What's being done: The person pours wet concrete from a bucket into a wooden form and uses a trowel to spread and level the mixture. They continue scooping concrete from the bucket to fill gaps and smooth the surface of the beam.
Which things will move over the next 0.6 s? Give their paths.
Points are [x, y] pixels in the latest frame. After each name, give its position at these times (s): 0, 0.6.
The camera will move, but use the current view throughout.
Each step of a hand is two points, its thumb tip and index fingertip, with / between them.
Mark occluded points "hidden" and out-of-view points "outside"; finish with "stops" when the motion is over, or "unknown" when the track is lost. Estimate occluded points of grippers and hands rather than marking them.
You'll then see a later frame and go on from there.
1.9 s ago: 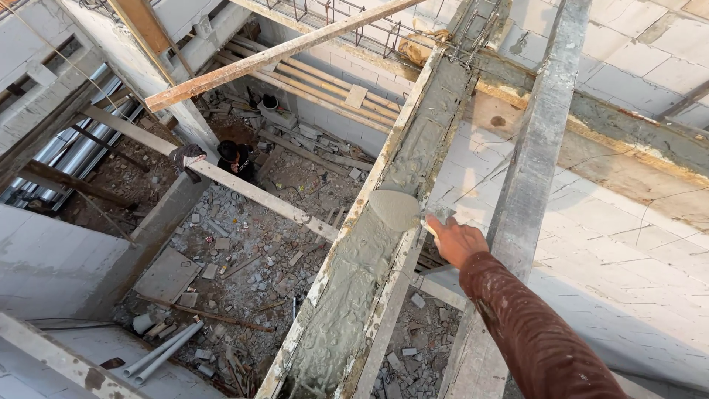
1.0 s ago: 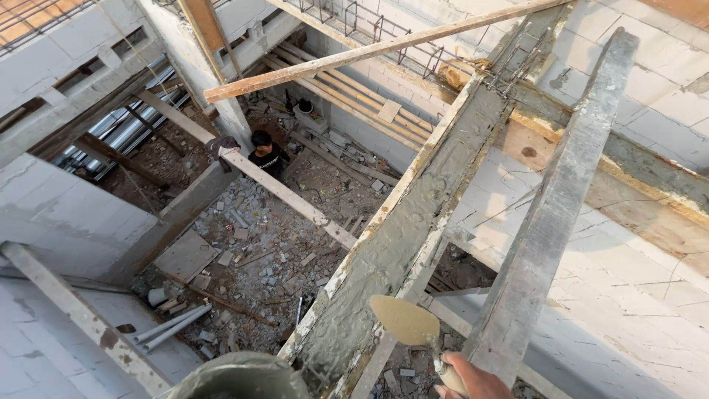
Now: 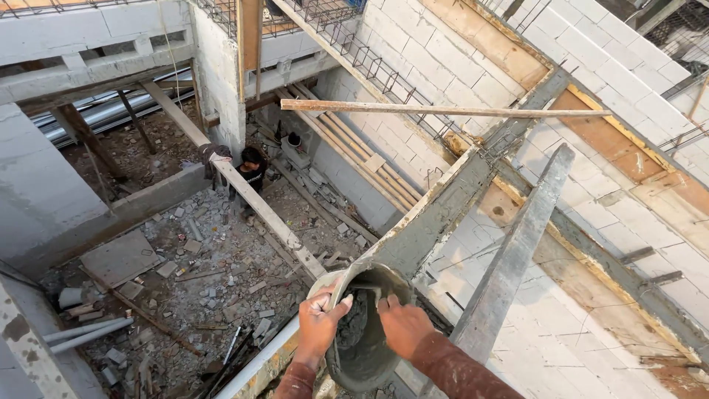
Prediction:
metal trowel with wooden handle: [369, 297] [387, 284]
right hand: [384, 336]/[381, 317] [395, 315]/[397, 302]

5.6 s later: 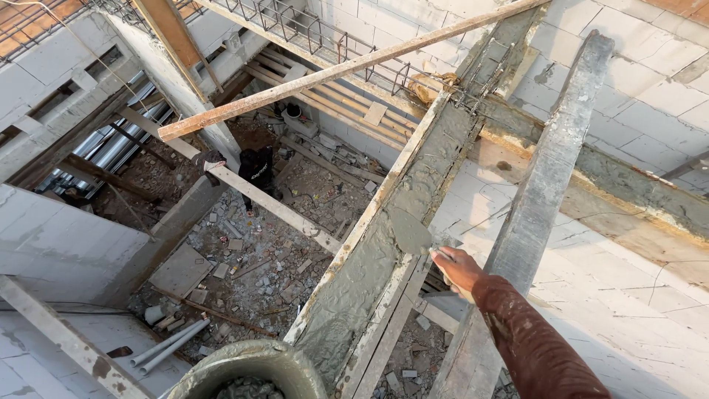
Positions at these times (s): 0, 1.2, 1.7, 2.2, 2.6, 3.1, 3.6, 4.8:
metal trowel with wooden handle: [420, 238] [433, 201] [439, 196] [385, 309] [380, 333] [296, 365] outside [357, 379]
cement-coated plastic bucket: hidden hidden hidden [235, 388] outside outside [262, 394] outside
right hand: [430, 258]/[434, 254] [440, 218]/[448, 214] [447, 210]/[449, 208] [412, 309]/[415, 300] [402, 364]/[407, 349] outside/[320, 383] outside outside/[376, 398]

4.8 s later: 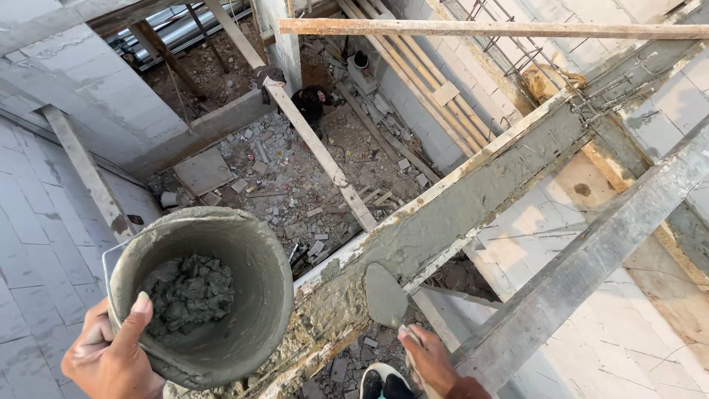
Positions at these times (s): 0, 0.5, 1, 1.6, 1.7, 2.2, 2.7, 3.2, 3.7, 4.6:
metal trowel with wooden handle: [391, 310] [414, 283] [400, 274] [388, 282] [395, 275] [382, 285] [375, 289] [373, 291] [362, 295] [406, 285]
cement-coated plastic bucket: [201, 297] [210, 297] [213, 301] [218, 307] [221, 300] [226, 302] [227, 305] [235, 305] [237, 308] [263, 302]
left hand: [145, 308]/[139, 339] [149, 306]/[142, 340] [153, 308]/[140, 351] [160, 308]/[150, 338] [163, 308]/[151, 344] [169, 306]/[155, 348] [171, 306]/[157, 346] [181, 302]/[167, 343] [183, 303]/[169, 342] [216, 298]/[206, 317]
right hand: [405, 333]/[402, 333] [422, 317]/[433, 303] [396, 315]/[412, 302] [394, 322]/[403, 302] [395, 323]/[404, 303] [390, 328]/[397, 308] [385, 330]/[393, 310] [378, 330]/[390, 312] [372, 329]/[383, 311] [425, 310]/[431, 300]

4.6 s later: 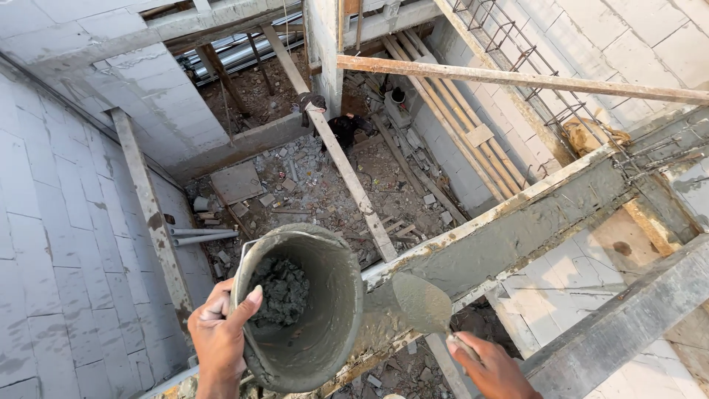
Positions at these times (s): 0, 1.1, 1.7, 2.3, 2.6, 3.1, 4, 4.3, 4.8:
metal trowel with wooden handle: [431, 315] [363, 320] [342, 335] [359, 339] [355, 333] [384, 291] [330, 257] [320, 275] [332, 297]
cement-coated plastic bucket: [297, 306] [345, 323] [341, 307] [208, 264] [210, 263] [218, 262] [304, 295] [310, 290] [298, 284]
left hand: [255, 295]/[244, 312] [344, 312]/[331, 329] [322, 295]/[287, 314] [176, 273]/[157, 313] [165, 279]/[153, 318] [178, 276]/[163, 316] [276, 284]/[245, 304] [273, 285]/[238, 305] [297, 284]/[291, 297]
right hand: [449, 343]/[454, 335] [390, 363]/[386, 332] [357, 364]/[369, 364] [392, 363]/[386, 360] [387, 372]/[374, 354] [380, 339]/[387, 323] [346, 313]/[345, 288] [345, 329]/[341, 312] [349, 323]/[346, 304]

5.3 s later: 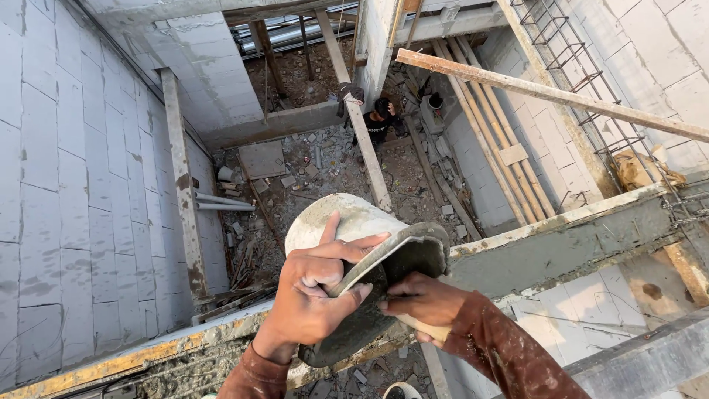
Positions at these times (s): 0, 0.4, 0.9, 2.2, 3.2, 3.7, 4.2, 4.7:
metal trowel with wooden handle: [388, 307] [345, 301] [381, 327] [408, 338] [407, 320] [435, 307] [384, 342] [385, 342]
cement-coated plastic bucket: [363, 274] [336, 254] [264, 239] [295, 239] [300, 244] [304, 251] [301, 254] [307, 256]
left hand: [357, 288]/[336, 303] [302, 253]/[281, 271] [243, 238]/[220, 262] [261, 241]/[239, 262] [266, 240]/[242, 266] [267, 245]/[242, 265] [268, 245]/[245, 266] [271, 247]/[248, 266]
right hand: [381, 307]/[384, 316] [368, 324]/[358, 334] [392, 375]/[395, 357] outside/[422, 383] [407, 364]/[414, 351] [415, 354]/[425, 348] [390, 386]/[397, 369] outside/[399, 369]

